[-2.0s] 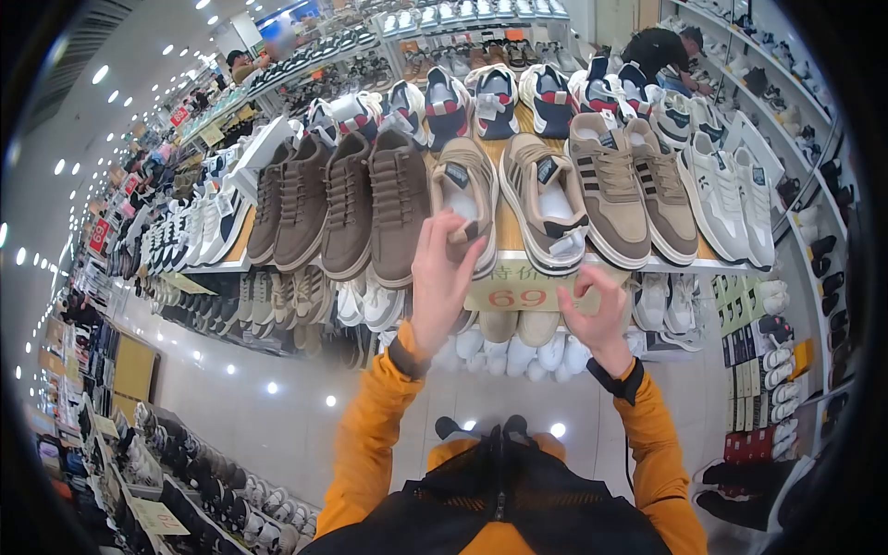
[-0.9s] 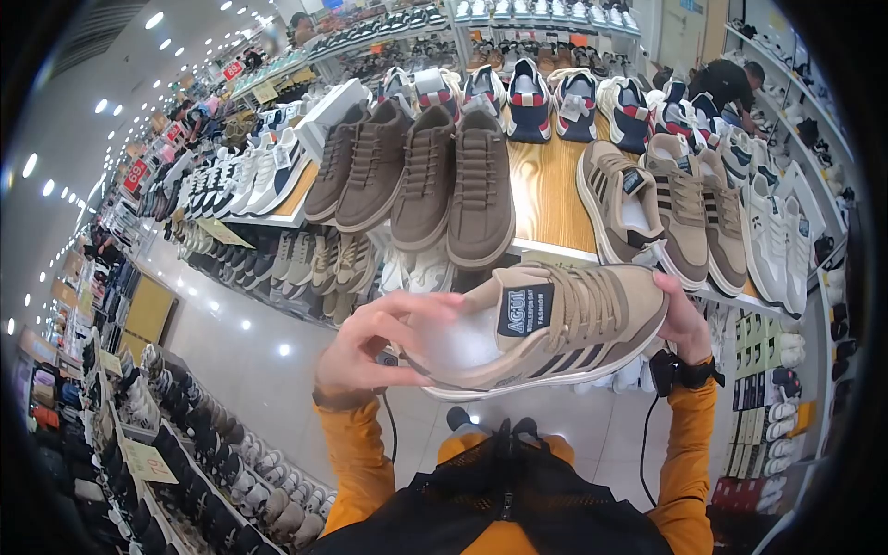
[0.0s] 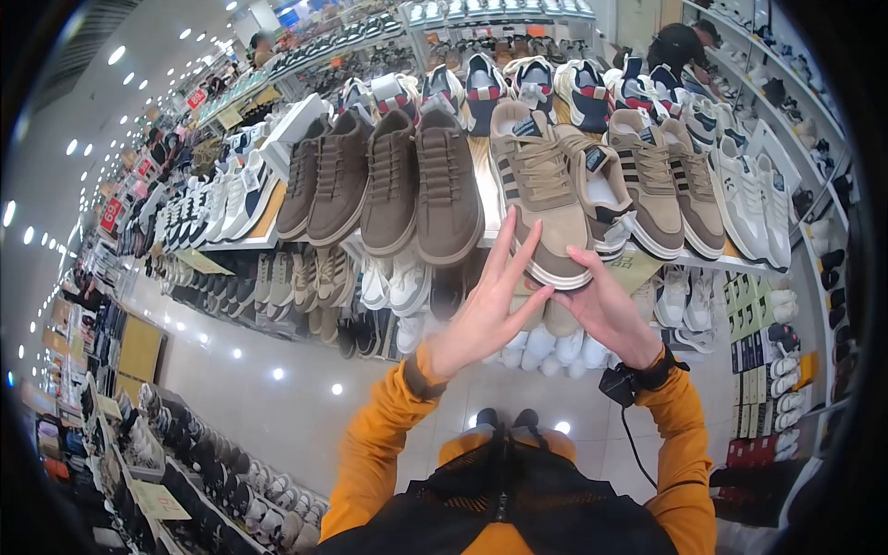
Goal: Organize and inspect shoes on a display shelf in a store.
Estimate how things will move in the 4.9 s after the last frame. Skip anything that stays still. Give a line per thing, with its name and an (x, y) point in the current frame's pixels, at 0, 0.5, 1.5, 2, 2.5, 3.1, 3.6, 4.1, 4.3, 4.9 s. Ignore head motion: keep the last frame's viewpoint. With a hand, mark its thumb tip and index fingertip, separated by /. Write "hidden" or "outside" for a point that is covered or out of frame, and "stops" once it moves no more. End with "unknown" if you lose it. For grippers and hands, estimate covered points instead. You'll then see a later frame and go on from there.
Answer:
beige striped sneaker: (541, 194) (510, 180) (517, 185) stops
beige striped sneaker: (599, 187) (599, 187) (599, 187) (592, 191) (610, 188) (594, 243) (554, 200) (592, 192) (589, 189) (582, 180)
right hand: (574, 245)/(551, 242) (541, 211)/(519, 211) (612, 247)/(636, 195) (600, 233)/(624, 200) (619, 232)/(657, 201) (671, 326)/(705, 253) (619, 166)/(623, 146) (603, 186)/(613, 133) (592, 223)/(593, 164) (558, 260)/(554, 212)

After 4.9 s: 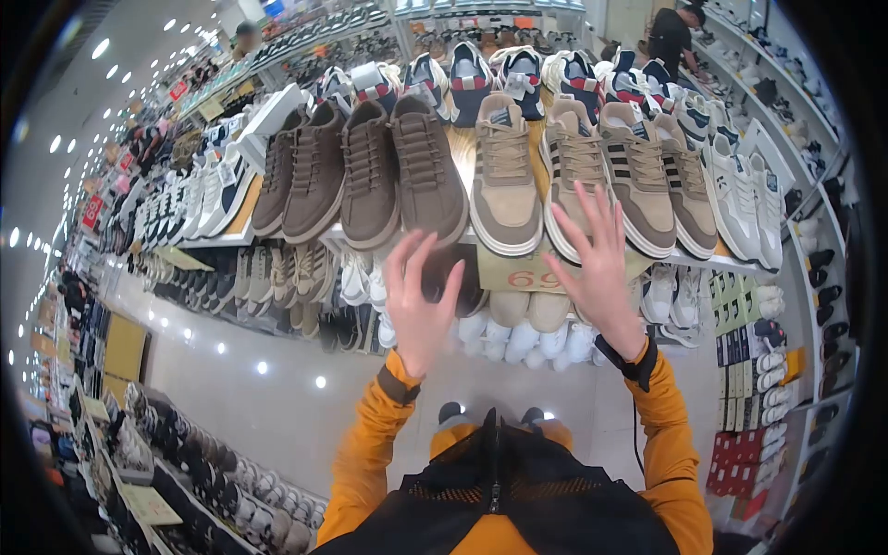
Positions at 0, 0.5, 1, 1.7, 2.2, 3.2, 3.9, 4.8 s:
dark brown lace-up shoe: (429, 172) (427, 172) (406, 182) (413, 176) (414, 174) (440, 174) stops
left hand: (460, 259)/(440, 227) (449, 247)/(447, 214) (384, 236)/(365, 200) (341, 238)/(318, 208) (314, 231)/(298, 210) (426, 275)/(431, 246) (512, 260)/(535, 220) (684, 265)/(690, 218)
right hand: (551, 259)/(548, 210) (527, 258)/(484, 212) (436, 266)/(416, 214) (422, 255)/(391, 212) (374, 252)/(346, 216) (499, 258)/(509, 212) (591, 269)/(584, 219) (692, 244)/(711, 212)

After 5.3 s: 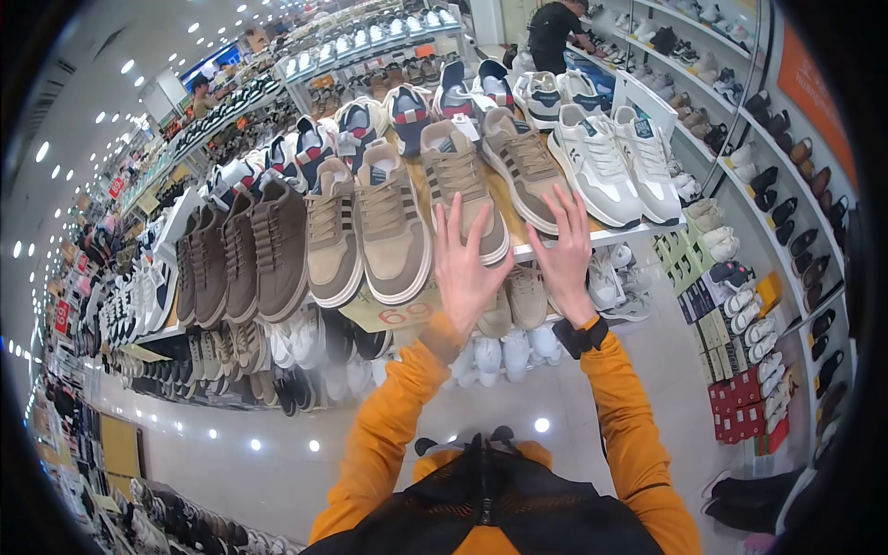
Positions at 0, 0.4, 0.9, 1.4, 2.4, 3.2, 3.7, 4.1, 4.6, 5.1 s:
beige striped sneaker: (462, 190) (467, 207) (444, 229) (429, 238) (479, 215) (457, 210) (467, 208) stops
beige striped sneaker with white tag: (527, 169) (528, 161) (528, 161) (528, 161) (528, 161) (528, 161) (528, 165) (587, 171) (634, 300) (567, 274)
left hand: (507, 248)/(489, 205) (473, 269)/(436, 225) (427, 308)/(389, 254) (387, 273)/(375, 249) (468, 294)/(444, 253) (451, 311)/(443, 263) (508, 304)/(462, 250) (536, 252)/(535, 235) (489, 269)/(533, 266) (456, 339)/(477, 320)
right hand: (540, 221)/(552, 190) (500, 250)/(511, 194) (492, 221)/(485, 156) (490, 271)/(526, 191) (475, 264)/(504, 263) (452, 225)/(474, 201) (533, 218)/(558, 163) (604, 222)/(631, 178) (701, 343)/(713, 280) (619, 217)/(607, 164)

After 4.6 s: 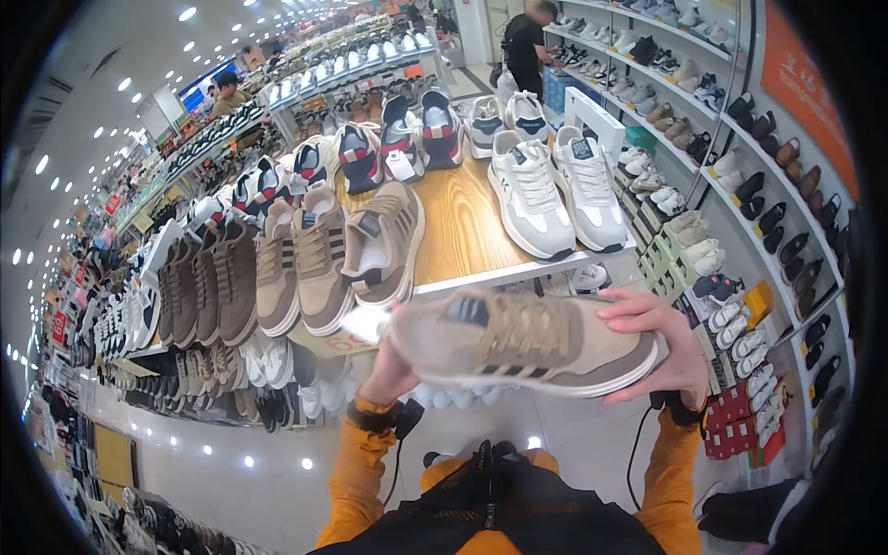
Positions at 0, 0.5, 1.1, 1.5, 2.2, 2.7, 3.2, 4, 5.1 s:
beige striped sneaker: (384, 244) (384, 244) (384, 244) (384, 244) (379, 245) (386, 244) (404, 353) (384, 268) (385, 238)
beige striped sneaker with white tag: (524, 343) (469, 312) (471, 236) (464, 214) (456, 215) stops
left hand: (387, 309)/(440, 303) (372, 369)/(399, 352) (468, 274)/(443, 249) (452, 333)/(439, 304) (371, 354)/(381, 333) (332, 322)/(364, 316) (272, 284)/(325, 281) (362, 343)/(336, 296) (395, 314)/(371, 280)
right hand: (608, 391)/(613, 324) (512, 255)/(503, 198) (490, 287)/(511, 227) (483, 261)/(500, 213) (356, 292)/(358, 260) (364, 299)/(375, 287) (446, 437)/(457, 403) (376, 306)/(399, 252) (417, 311)/(412, 269)

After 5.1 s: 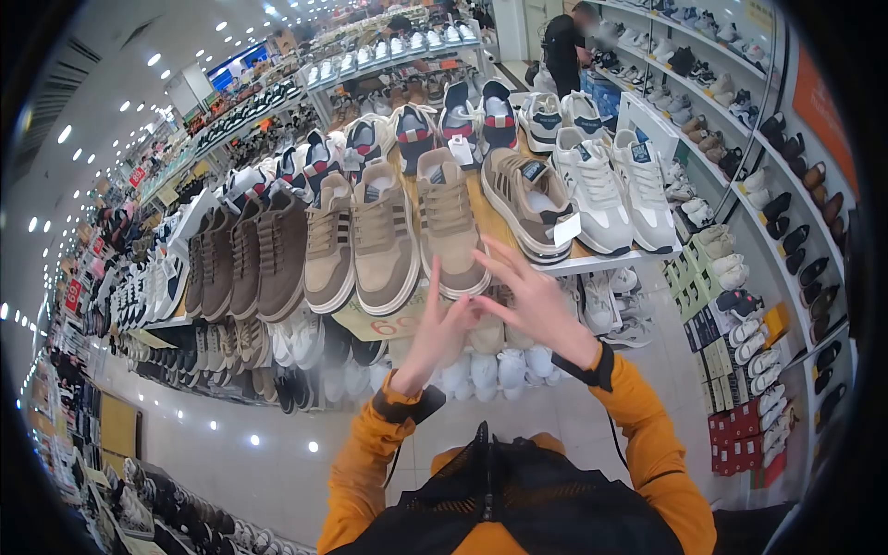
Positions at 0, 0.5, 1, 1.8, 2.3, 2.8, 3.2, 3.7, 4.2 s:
beige striped sneaker with white tag: (529, 204) (529, 204) (528, 209) (574, 352) (533, 295) (546, 233) (523, 220) (511, 216) (516, 213)
left hand: (466, 297)/(438, 262) (502, 328)/(504, 300) (513, 343)/(518, 322) (466, 313)/(504, 307) (524, 355)/(493, 303) (552, 277)/(513, 260) (486, 319)/(451, 287) (485, 273)/(466, 233) (482, 273)/(460, 231)
right hand: (492, 296)/(494, 252) (554, 216)/(560, 199) (545, 234)/(556, 211) (671, 369)/(689, 348) (597, 274)/(595, 230) (559, 319)/(561, 267) (530, 295)/(534, 239) (514, 283)/(520, 224) (511, 281)/(521, 221)

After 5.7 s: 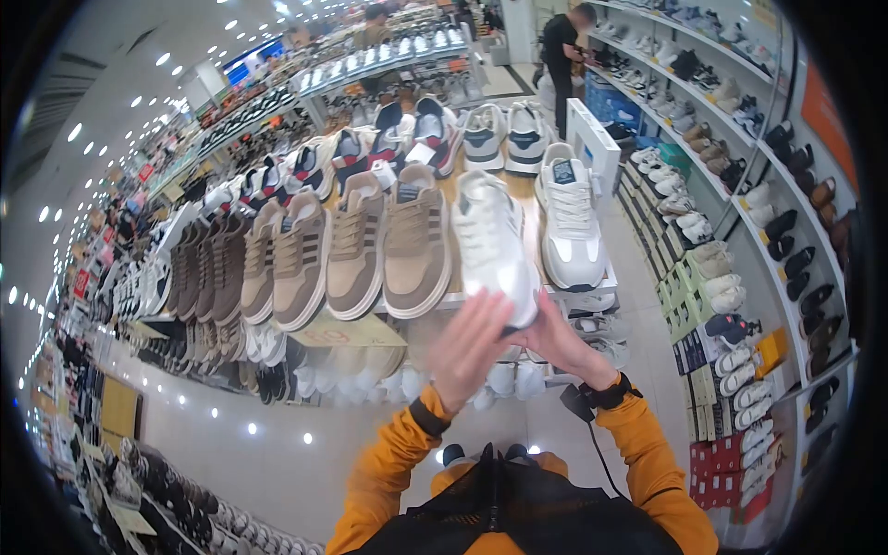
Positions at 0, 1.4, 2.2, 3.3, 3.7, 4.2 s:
white and grey sneaker: (494, 250) (515, 385) (493, 272) (498, 238) stops
white and grey sneaker: (570, 218) (570, 218) (570, 218) (574, 217) (578, 220) (587, 226)
left hand: (511, 334)/(511, 305) (412, 386)/(436, 369) (509, 330)/(461, 292) (535, 342)/(515, 302) (542, 351)/(544, 325) (547, 359)/(554, 332)
right hand: (540, 289)/(502, 293) (609, 301)/(558, 331) (553, 321)/(528, 312) (600, 248)/(560, 272) (596, 258)/(571, 284) (625, 280)/(605, 284)

